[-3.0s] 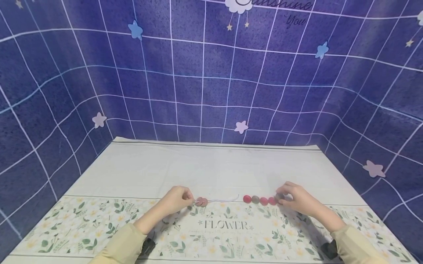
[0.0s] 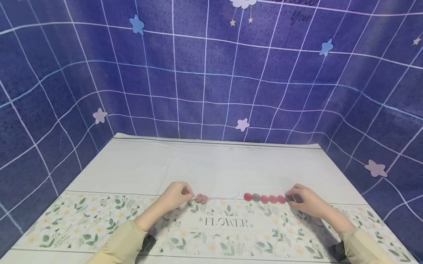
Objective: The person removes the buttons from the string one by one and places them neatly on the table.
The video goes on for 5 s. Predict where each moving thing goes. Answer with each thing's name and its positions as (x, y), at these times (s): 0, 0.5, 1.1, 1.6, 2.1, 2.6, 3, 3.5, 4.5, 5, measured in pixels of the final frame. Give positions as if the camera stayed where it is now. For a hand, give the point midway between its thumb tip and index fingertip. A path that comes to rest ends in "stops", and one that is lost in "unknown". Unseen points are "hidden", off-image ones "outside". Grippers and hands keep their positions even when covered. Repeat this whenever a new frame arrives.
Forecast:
right hand: (283, 199) (283, 199) (283, 196) (277, 195) (271, 194) (262, 193) (257, 193) (252, 194) (241, 193) (236, 193)

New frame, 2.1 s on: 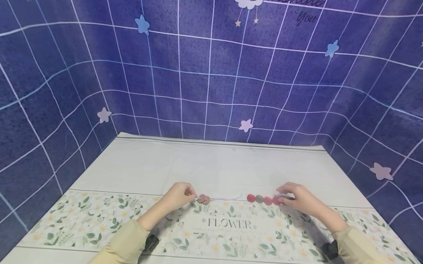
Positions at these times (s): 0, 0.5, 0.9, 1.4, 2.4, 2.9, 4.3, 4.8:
right hand: (275, 195) (265, 194) (261, 194) (255, 195) (245, 194) (240, 194) (222, 194) (217, 195)

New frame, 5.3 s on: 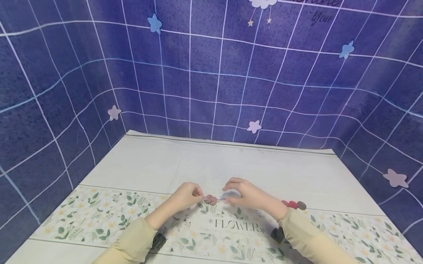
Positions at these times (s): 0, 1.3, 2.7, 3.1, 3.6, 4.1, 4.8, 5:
dusty pink button: (213, 200) (213, 201) (211, 200) (211, 201) (214, 199) (218, 199) (225, 198) (227, 198)
thin lavender string: (221, 199) (219, 200) (203, 196) (203, 197) (212, 198) (214, 198) (217, 199) (218, 199)
right hand: (219, 196) (209, 202) (204, 201) (206, 203) (209, 201) (214, 199) (220, 199) (222, 198)

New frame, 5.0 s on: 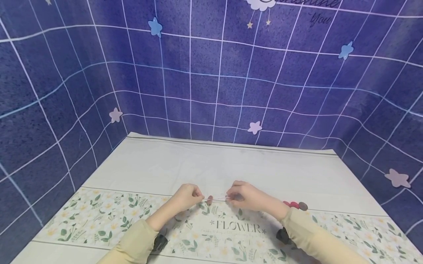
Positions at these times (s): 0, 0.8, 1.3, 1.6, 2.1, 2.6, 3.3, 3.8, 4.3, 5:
dusty pink button: (228, 199) (233, 199) (237, 199) (239, 199) (242, 199) (245, 198) (250, 198) (253, 198) stops
thin lavender string: (219, 200) (221, 200) (223, 201) (224, 201) stops
right hand: (223, 199) (228, 200) (232, 199) (234, 199) (237, 198) (240, 198) (245, 197) (248, 196) (249, 197) unknown

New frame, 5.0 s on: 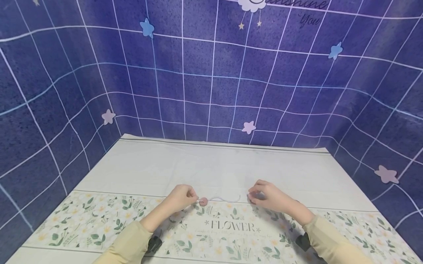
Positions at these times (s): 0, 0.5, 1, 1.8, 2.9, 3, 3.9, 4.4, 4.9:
thin lavender string: (221, 199) (220, 199) (220, 199) (216, 200) (217, 200) (217, 200) (215, 200) (215, 200) (209, 199)

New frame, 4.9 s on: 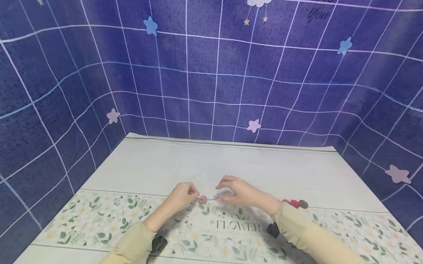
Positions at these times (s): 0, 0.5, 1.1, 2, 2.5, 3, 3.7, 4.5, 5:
thin lavender string: (214, 199) (211, 199) (210, 196) (198, 196) (199, 196) (197, 197) (191, 198) (194, 197) (197, 198)
right hand: (213, 194) (208, 195) (203, 198) (196, 202) (195, 204) (196, 203) (188, 203) (194, 200) (197, 200)

